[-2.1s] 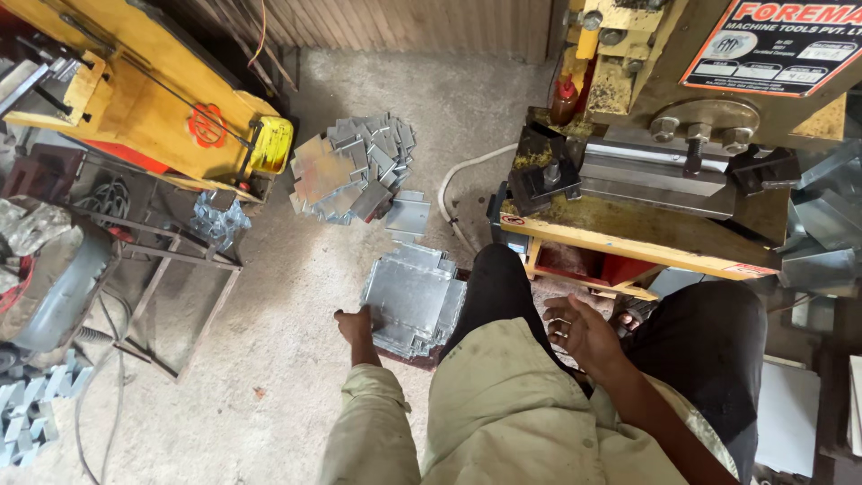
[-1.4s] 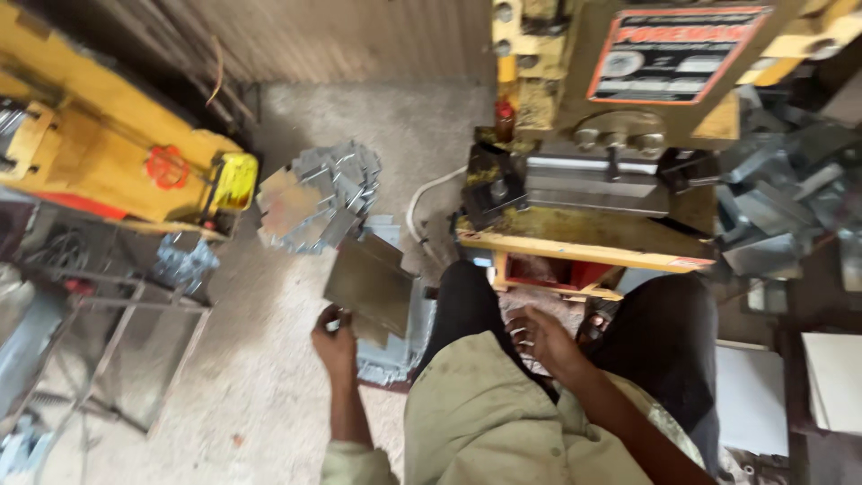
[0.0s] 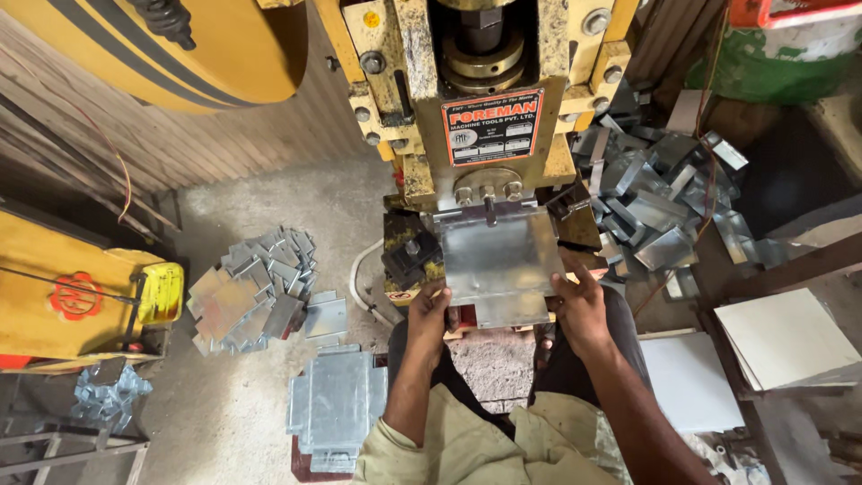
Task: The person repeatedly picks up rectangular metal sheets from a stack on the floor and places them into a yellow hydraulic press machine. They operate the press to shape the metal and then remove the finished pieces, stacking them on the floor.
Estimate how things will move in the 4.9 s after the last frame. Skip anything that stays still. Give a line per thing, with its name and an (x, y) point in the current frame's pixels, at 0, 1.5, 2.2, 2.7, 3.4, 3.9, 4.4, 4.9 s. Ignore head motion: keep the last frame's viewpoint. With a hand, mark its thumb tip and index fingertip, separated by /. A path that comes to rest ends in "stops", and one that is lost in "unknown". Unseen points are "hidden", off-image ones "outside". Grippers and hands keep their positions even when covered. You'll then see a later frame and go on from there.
notched galvanized metal sheet: (498, 261) (503, 270) (502, 253) (505, 243) (509, 258) (491, 251) (493, 248) (492, 233)
left hand: (449, 290)/(451, 282) (481, 314)/(485, 302) (448, 290)/(454, 281) (424, 283)/(454, 281) (474, 296)/(480, 286) (462, 291)/(445, 261) (489, 333)/(500, 327) (507, 247)/(513, 269)
right hand: (554, 278)/(559, 252) (586, 284)/(582, 279) (573, 269)/(553, 271) (591, 258)/(554, 261) (526, 297)/(515, 296) (500, 287)/(493, 294) (506, 287)/(504, 287) (551, 273)/(522, 287)

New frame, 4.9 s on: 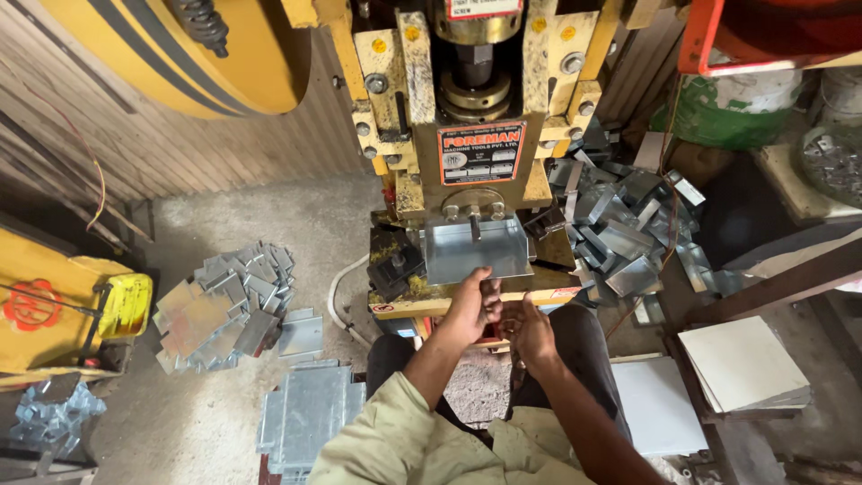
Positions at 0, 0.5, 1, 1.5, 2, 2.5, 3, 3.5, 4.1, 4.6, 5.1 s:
notched galvanized metal sheet: (477, 251) (482, 298) (477, 257) (480, 254) (481, 265) (644, 231) hidden hidden hidden hidden hidden
left hand: (490, 265)/(495, 286) (405, 288)/(438, 290) (444, 289)/(427, 263) (447, 286)/(425, 267) (460, 314)/(426, 267) (407, 379)/(393, 345) (349, 406)/(330, 374) (348, 410)/(334, 392) (302, 439)/(298, 450) (360, 427)/(351, 396) (378, 426)/(377, 402)
right hand: (530, 292)/(502, 305) (531, 275)/(534, 259) (493, 288)/(525, 252) (500, 280)/(530, 252) (524, 278)/(541, 265) (686, 280)/(641, 262) (507, 335)/(497, 351) (473, 358)/(461, 371) (473, 359)/(461, 367) (461, 352)/(449, 360) (494, 363)/(484, 368)

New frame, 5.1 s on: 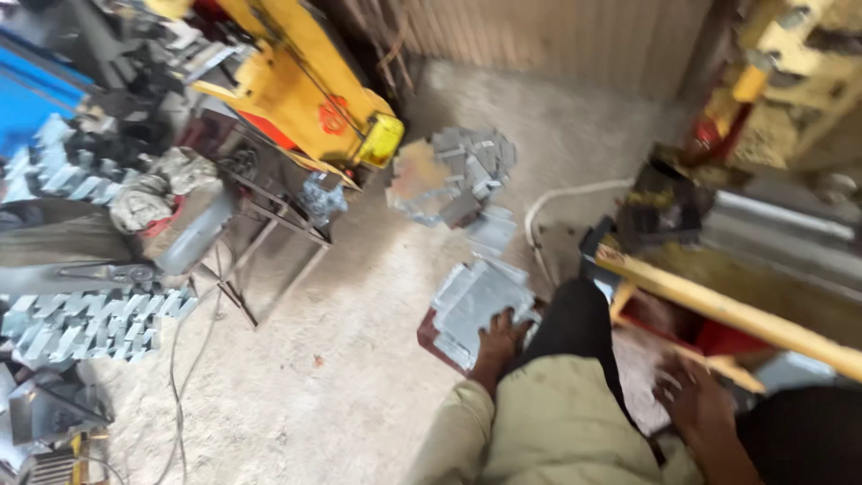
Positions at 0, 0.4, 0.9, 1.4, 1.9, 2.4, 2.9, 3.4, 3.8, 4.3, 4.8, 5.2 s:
notched galvanized metal sheet: (481, 307) (459, 298) (475, 281) (614, 334) (770, 283) (761, 273) (781, 240) (796, 266) (776, 280) (757, 261) (756, 260) (787, 224)
left hand: (524, 338)/(532, 318) (489, 327)/(474, 312) (447, 281)/(445, 289) (553, 310)/(558, 310) (678, 278)/(679, 277) (659, 254)/(676, 271) (647, 242)/(681, 261) (698, 303)/(753, 319) (693, 302)/(705, 280) (670, 274)/(673, 265) (651, 249)/(675, 277) (670, 215)/(716, 258)
right hand: (689, 360)/(671, 356) (663, 339)/(643, 338) (673, 337)/(657, 336) (718, 396)/(689, 377) (851, 345)/(822, 331) outside/(833, 324) outside/(850, 297) (790, 370)/(758, 351) outside outside/(822, 323) outside/(824, 316) outside/(857, 257)

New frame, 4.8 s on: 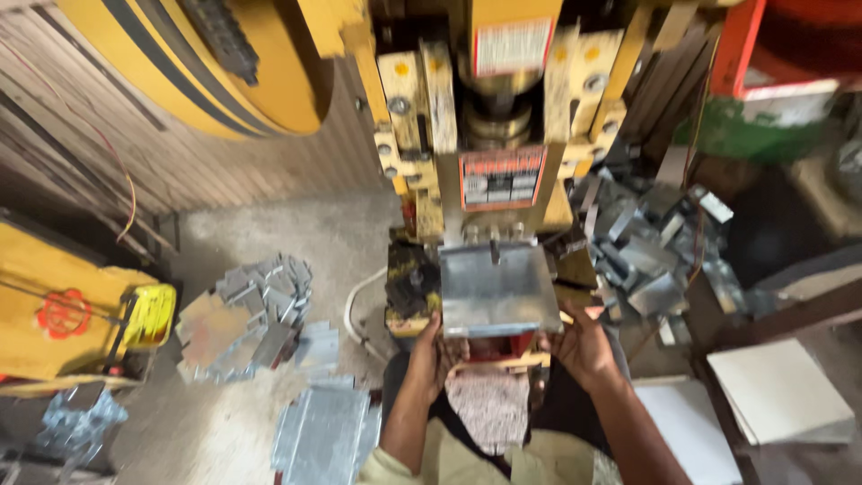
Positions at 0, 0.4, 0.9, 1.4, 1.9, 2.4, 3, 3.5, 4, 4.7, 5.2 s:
notched galvanized metal sheet: (497, 288) (497, 259) (495, 281) (500, 280) (497, 278) (503, 261) (497, 287) (498, 264) (500, 258) (561, 333) (618, 133)
left hand: (433, 313)/(460, 325) (427, 285)/(472, 300) (463, 321)/(456, 306) (460, 314)/(459, 300) (495, 360)/(502, 352) (513, 280)/(521, 300) (418, 311)/(460, 302) (461, 297)/(447, 274) (464, 293)/(434, 267) (477, 433)/(469, 384) (368, 382)/(355, 362)
right hand: (572, 302)/(549, 304) (560, 252)/(542, 261) (518, 327)/(504, 318) (507, 318)/(496, 320) (508, 316)/(499, 319) (552, 305)/(524, 318) (545, 299)/(547, 276) (528, 295)/(547, 256) (528, 287)/(554, 256) (624, 342)/(597, 330) (638, 260)/(615, 270)

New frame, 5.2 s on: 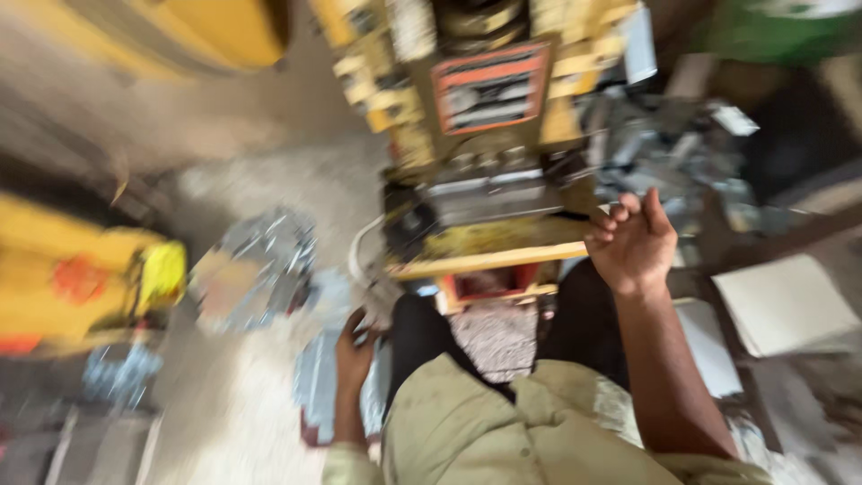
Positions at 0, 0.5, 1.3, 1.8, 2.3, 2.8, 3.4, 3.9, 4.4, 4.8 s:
notched galvanized metal sheet: (330, 381) (328, 375) (342, 378) (310, 413) (296, 386) (359, 320) (434, 305) (506, 241) (499, 243) (500, 232)
left hand: (376, 329)/(362, 310) (395, 377)/(390, 341) (405, 389)/(395, 360) (370, 390)/(350, 382) (294, 396)/(282, 398) (350, 341)/(342, 330) (400, 325)/(393, 304) (457, 273)/(462, 272) (449, 269)/(455, 266) (437, 257)/(455, 263)
right hand: (655, 192)/(629, 205) (489, 301)/(465, 317) (507, 299)/(488, 309) (476, 287)/(460, 302) (465, 296)/(458, 307) (466, 294)/(450, 299) (515, 291)/(502, 295) (578, 257)/(562, 266) (580, 255)/(555, 259) (588, 243)/(561, 246)

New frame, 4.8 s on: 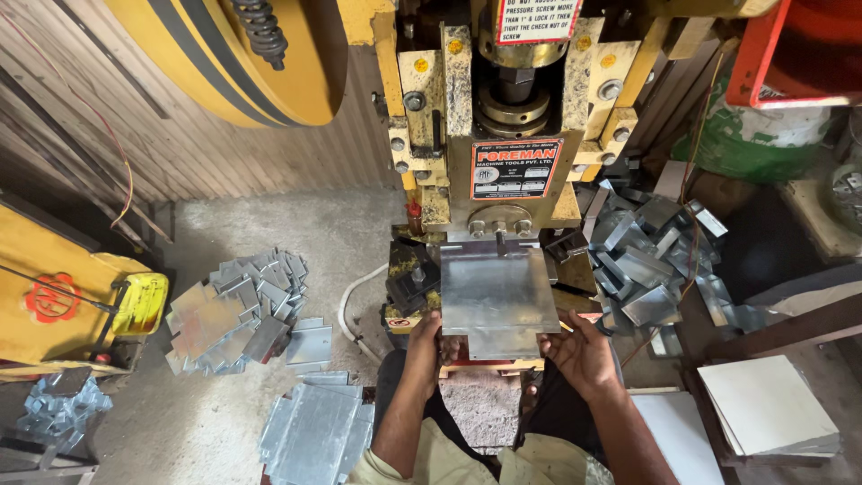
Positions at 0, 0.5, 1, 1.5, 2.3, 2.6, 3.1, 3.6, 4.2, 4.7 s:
notched galvanized metal sheet: (497, 295) (497, 282) (512, 313) (505, 308) (494, 299) (504, 282) (504, 289) (495, 288) (496, 270) (523, 328)
left hand: (434, 315)/(451, 322) (420, 307)/(460, 320) (485, 354)/(495, 340) (464, 352)/(459, 332) (432, 324)/(459, 336) (427, 319)/(465, 333) (470, 327)/(468, 311) (465, 315)/(453, 295) (490, 329)/(490, 329) (493, 330)/(503, 354)
right hand: (575, 313)/(550, 314) (566, 283)/(544, 287) (537, 392)/(520, 396) (563, 338)/(548, 337) (566, 311)/(538, 313) (569, 294)/(544, 300) (521, 330)/(511, 332) (504, 329)/(497, 331) (516, 327)/(506, 325) (587, 310)/(540, 311)

